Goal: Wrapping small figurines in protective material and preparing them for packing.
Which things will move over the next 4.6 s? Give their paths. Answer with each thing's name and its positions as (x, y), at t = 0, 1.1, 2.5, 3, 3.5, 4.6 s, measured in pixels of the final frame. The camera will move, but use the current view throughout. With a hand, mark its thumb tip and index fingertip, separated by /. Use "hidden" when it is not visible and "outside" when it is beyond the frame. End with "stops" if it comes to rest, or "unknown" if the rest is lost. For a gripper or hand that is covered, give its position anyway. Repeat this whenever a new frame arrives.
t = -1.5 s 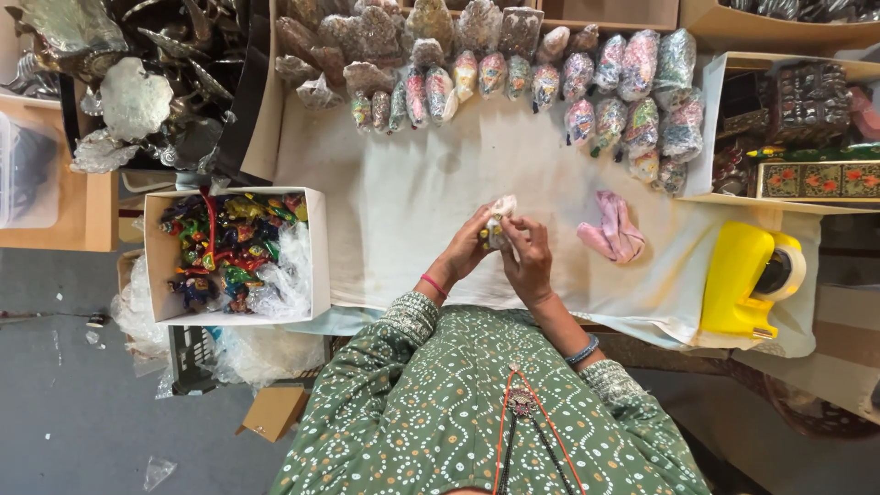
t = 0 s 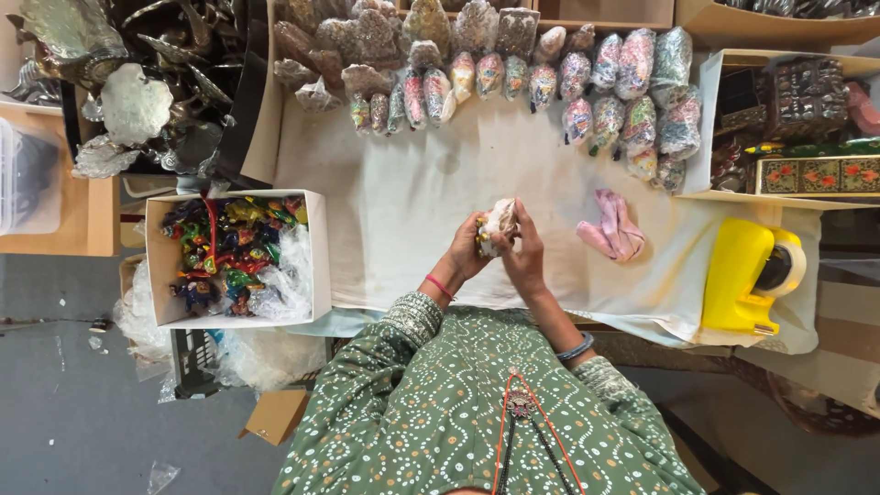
left hand: (485, 211)/(509, 213) (491, 227)/(497, 204) (485, 226)/(488, 210) (475, 226)/(490, 206) (489, 240)/(499, 226) (483, 222)/(486, 208)
right hand: (492, 235)/(517, 198) (496, 229)/(505, 190) (496, 230)/(501, 206) (509, 239)/(501, 225) (503, 246)/(493, 244) (506, 252)/(512, 212)

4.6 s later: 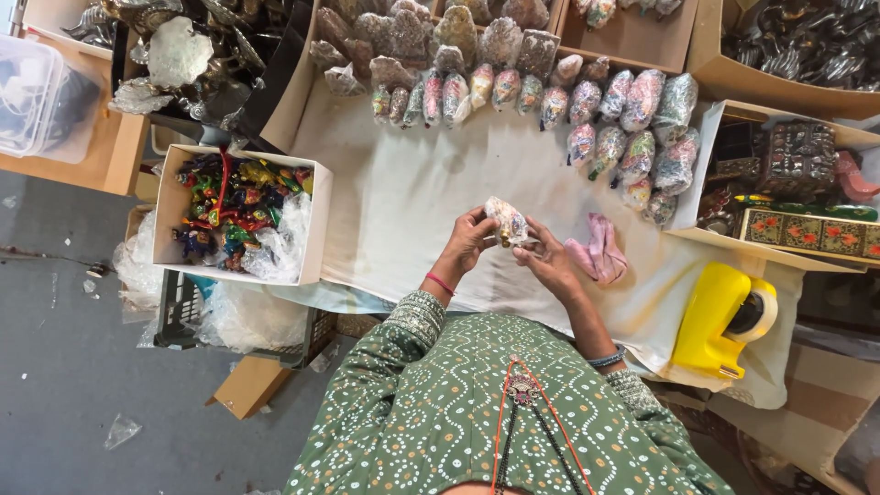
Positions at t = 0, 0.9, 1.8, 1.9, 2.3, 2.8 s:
left hand: (498, 220)/(501, 208) (504, 238)/(505, 209) (504, 228)/(497, 201) (507, 232)/(501, 203) (497, 224)/(496, 194) (499, 226)/(501, 197)
right hand: (516, 251)/(525, 216) (519, 243)/(527, 210) (524, 234)/(531, 218) (525, 233)/(532, 221) (536, 233)/(538, 222) (521, 235)/(528, 212)

